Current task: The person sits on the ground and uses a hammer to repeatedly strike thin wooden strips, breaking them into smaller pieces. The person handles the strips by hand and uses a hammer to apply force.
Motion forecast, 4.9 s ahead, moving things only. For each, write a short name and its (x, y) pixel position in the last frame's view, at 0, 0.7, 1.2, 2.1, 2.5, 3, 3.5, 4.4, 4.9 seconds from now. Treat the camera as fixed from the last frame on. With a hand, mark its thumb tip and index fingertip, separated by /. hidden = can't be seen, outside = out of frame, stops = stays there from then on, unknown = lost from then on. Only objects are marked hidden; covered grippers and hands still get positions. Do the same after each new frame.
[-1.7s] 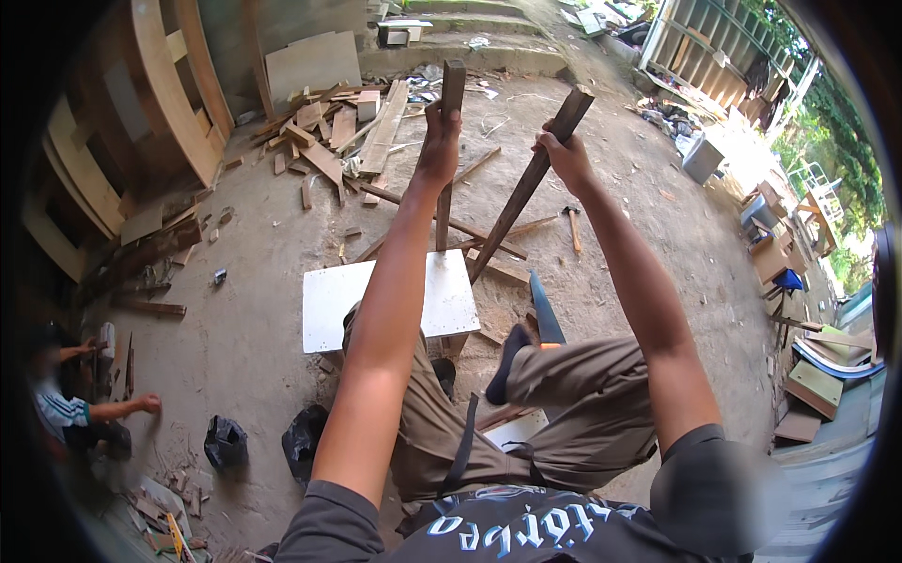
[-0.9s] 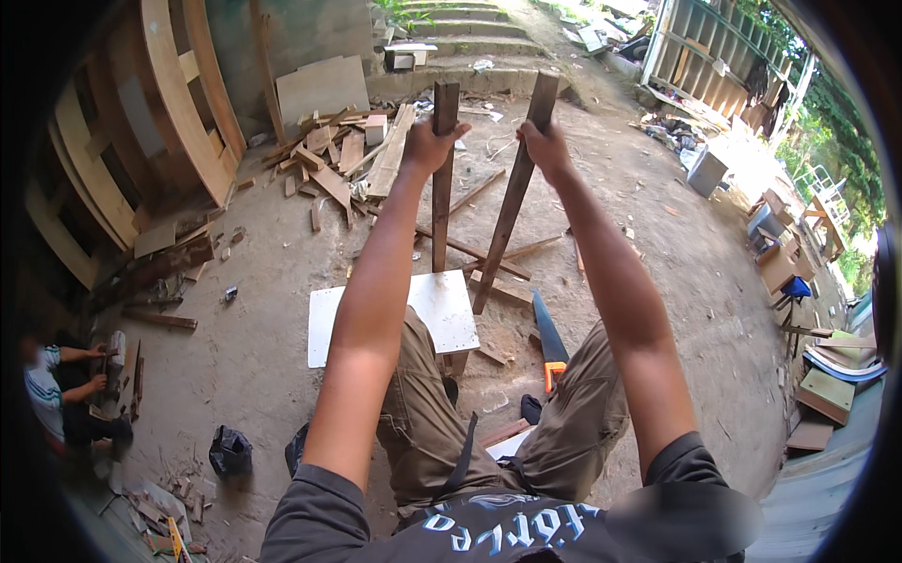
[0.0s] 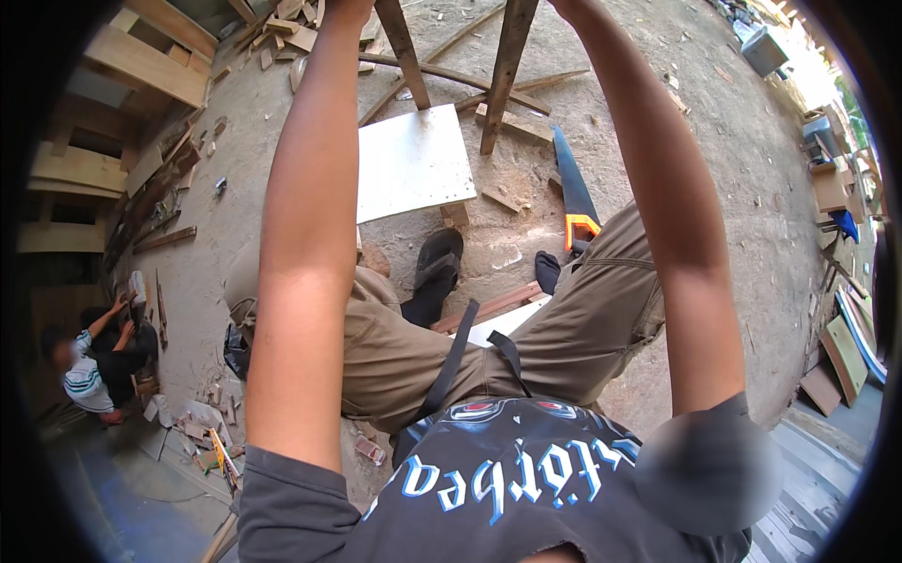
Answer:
brown wooden strip: (393, 25) (413, 6) outside (384, 7) (381, 10) (392, 17) (394, 16) (402, 9) (376, 18)
dark wooden strip with nail holes: (510, 49) (526, 40) (514, 9) (495, 21) (517, 13) (528, 29) (527, 31) (522, 17) (500, 13)
left hand: outside outside outside (411, 4)/(380, 3) (408, 22)/(385, 24) (417, 41)/(401, 44) (421, 41)/(407, 48) (430, 35)/(410, 44) (405, 38)/(384, 44)
right hand: outside outside outside outside outside (518, 7)/outside (515, 6)/outside (512, 6)/outside (484, 11)/outside

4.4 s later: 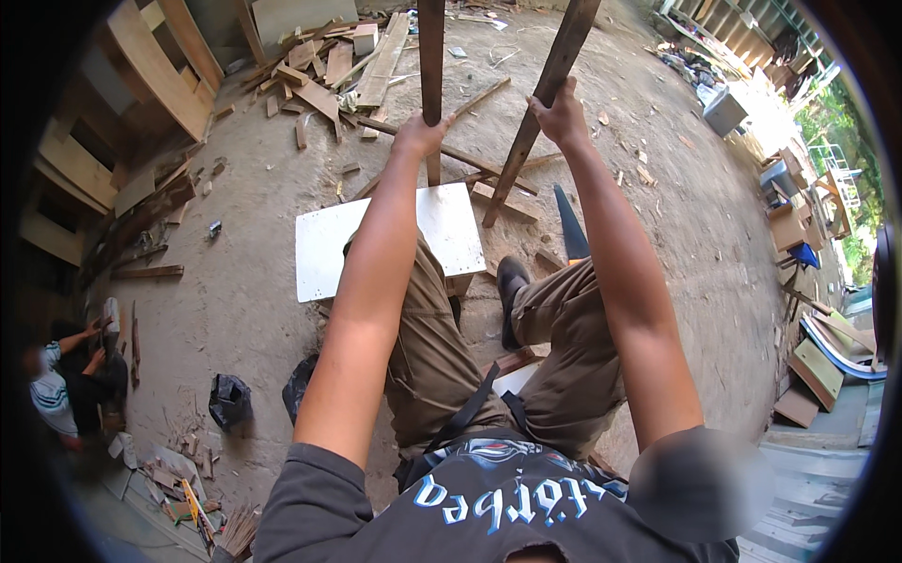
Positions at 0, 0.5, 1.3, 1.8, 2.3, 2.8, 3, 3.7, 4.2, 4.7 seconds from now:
brown wooden strip: (431, 87) (404, 91) (427, 90) (422, 90) (427, 92) (426, 92) (428, 93) (434, 92) (435, 80) (446, 73)
dark wooden strip with nail holes: (536, 110) (515, 104) (525, 98) (523, 101) (519, 103) (519, 103) (520, 104) (520, 103) (512, 96) (498, 91)
left hand: (454, 117)/(431, 122) (429, 116)/(406, 118) (447, 119)/(422, 119) (446, 114)/(419, 113) (444, 110)/(425, 106) (446, 110)/(424, 111) (448, 111)/(426, 111) (457, 101)/(433, 96) (462, 80)/(453, 73) (472, 57)/(465, 60)
right hand: (529, 99)/(564, 82) (502, 100)/(524, 89) (510, 111)/(534, 100) (508, 109)/(529, 100) (506, 103)/(522, 101) (505, 104)/(522, 105) (506, 104)/(523, 103) (507, 107)/(525, 101) (500, 104)/(519, 96) (488, 98)/(503, 89)

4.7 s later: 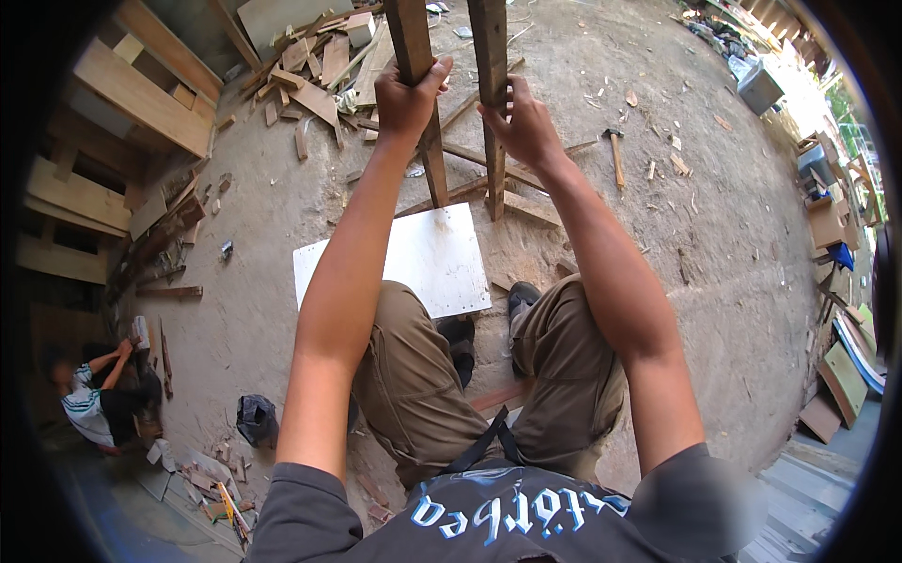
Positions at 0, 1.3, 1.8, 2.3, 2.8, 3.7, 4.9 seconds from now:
brown wooden strip: (419, 87) (403, 78) (412, 72) (408, 77) (410, 92) (448, 83) (452, 100)
dark wooden strip with nail holes: (493, 96) (439, 73) (448, 72) (446, 81) (447, 105) (476, 104) (484, 110)
long brown wooden strip: (469, 155) (462, 152) (482, 128) (654, 160) (624, 248) (551, 102) (552, 120)
left hand: (449, 61)/(442, 65) (415, 33)/(399, 27) (425, 23)/(414, 28) (438, 32)/(426, 45) (439, 58)/(429, 67) (485, 81)/(463, 80) (488, 79)/(469, 80)
right hand: (481, 106)/(500, 92) (507, 183)/(518, 166) (538, 194)/(544, 185) (556, 219)/(571, 206) (541, 230)/(556, 217) (512, 161)/(542, 155) (537, 173)/(544, 157)

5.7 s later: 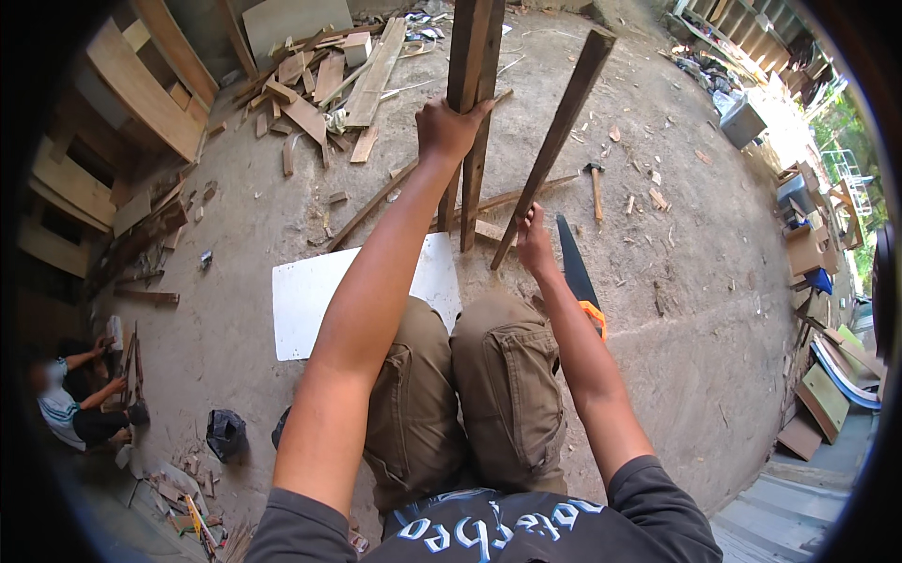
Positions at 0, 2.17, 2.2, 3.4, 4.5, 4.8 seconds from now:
brown wooden strip: (458, 106) (365, 180) (368, 179) (383, 203) stops
dark wooden strip with nail holes: (479, 127) (343, 183) (343, 178) (428, 193) stops
long brown wooden strip: (550, 152) (581, 146) (581, 142) (487, 228) (458, 216) (437, 227)
claw hammer with wooden handle: (596, 191) (596, 191) (596, 191) (596, 191) (596, 179) (605, 148)
left hand: (493, 105)/(469, 104) (308, 173)/(316, 189) (311, 171)/(319, 188) (455, 258)/(436, 243) (430, 252)/(408, 252) (432, 256)/(410, 250)
right hand: (520, 222)/(531, 202) (583, 141)/(569, 139) (579, 142)/(566, 140) (531, 234)/(531, 198) (588, 182)/(586, 192) (587, 164)/(584, 173)

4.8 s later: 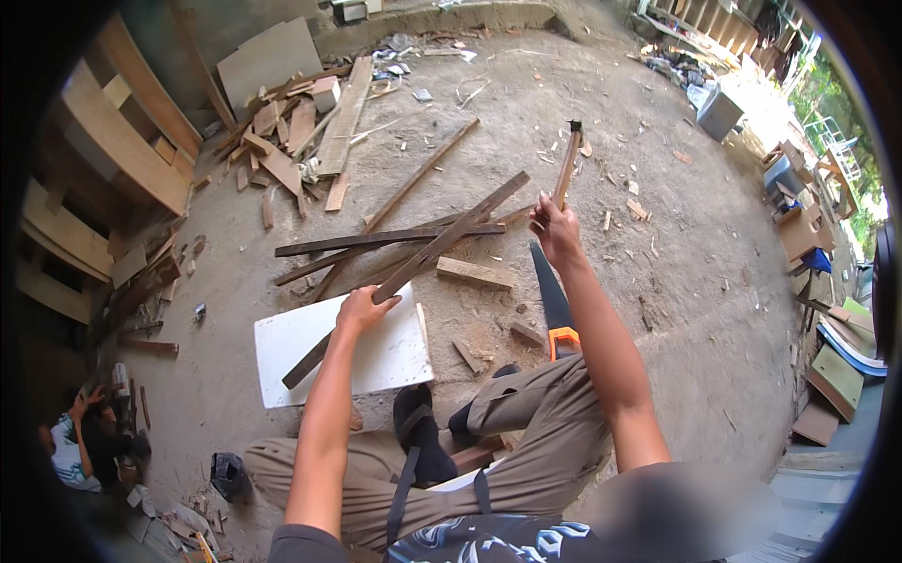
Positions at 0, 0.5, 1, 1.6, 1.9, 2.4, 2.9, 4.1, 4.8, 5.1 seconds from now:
long brown wooden strip: (404, 273) (302, 333) (235, 337) (242, 261) (248, 271) (275, 270) (280, 269) (263, 287) (268, 295) (287, 285)
claw hammer with wooden handle: (565, 172) (458, 250) (359, 317) (367, 315) (430, 321) (382, 348) (383, 348) (393, 345) (404, 347) (419, 342)
left hand: (400, 303)/(382, 297) (299, 361)/(287, 331) (259, 371)/(243, 343) (201, 229)/(228, 237) (193, 184)/(212, 215) (227, 165)/(246, 193) (220, 156)/(241, 181) (190, 188)/(212, 218) (180, 223)/(196, 218) (221, 200)/(204, 214)
right hand: (546, 192)/(544, 203) (455, 284)/(466, 275) (389, 337)/(400, 320) (368, 342)/(383, 326) (423, 342)/(436, 338) (397, 360)/(403, 349) (396, 360)/(399, 349) (407, 363)/(414, 356) (411, 363)/(418, 358) (422, 357)/(430, 354)

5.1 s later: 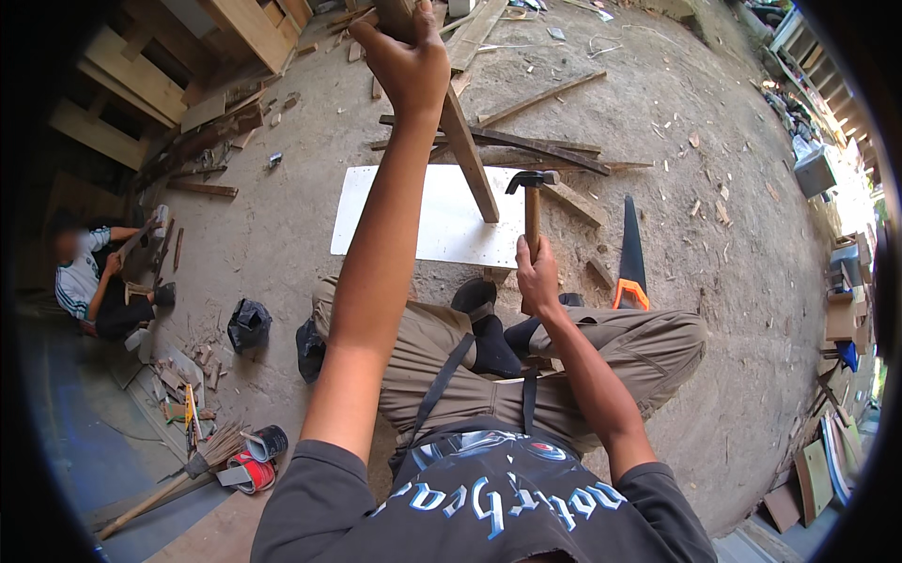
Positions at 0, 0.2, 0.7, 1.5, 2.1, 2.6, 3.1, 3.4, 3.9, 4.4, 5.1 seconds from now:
long brown wooden strip: (448, 106) (452, 105) (457, 108) (409, 75) (427, 64) (436, 68) (440, 67) (444, 68) (451, 74) (442, 80) (445, 66)
claw hammer with wooden handle: (533, 218) (529, 220) (533, 221) (523, 217) (521, 161) (499, 158) (511, 172) (503, 184) (511, 178) (523, 174) (514, 161)
left hand: (420, 8)/(389, 16) (430, 11)/(393, 16) (437, 7)/(414, 15) (327, 17)/(431, 12) outside outside outside outside outside outside outside
right hand: (521, 240)/(525, 242) (517, 244)/(523, 244) (520, 245)/(525, 245) (514, 244)/(517, 244) (512, 197)/(513, 190) (496, 192)/(503, 172) (500, 199)/(508, 180) (486, 208)/(489, 208) (498, 212)/(494, 220) (511, 211)/(511, 227) (500, 190)/(504, 198)

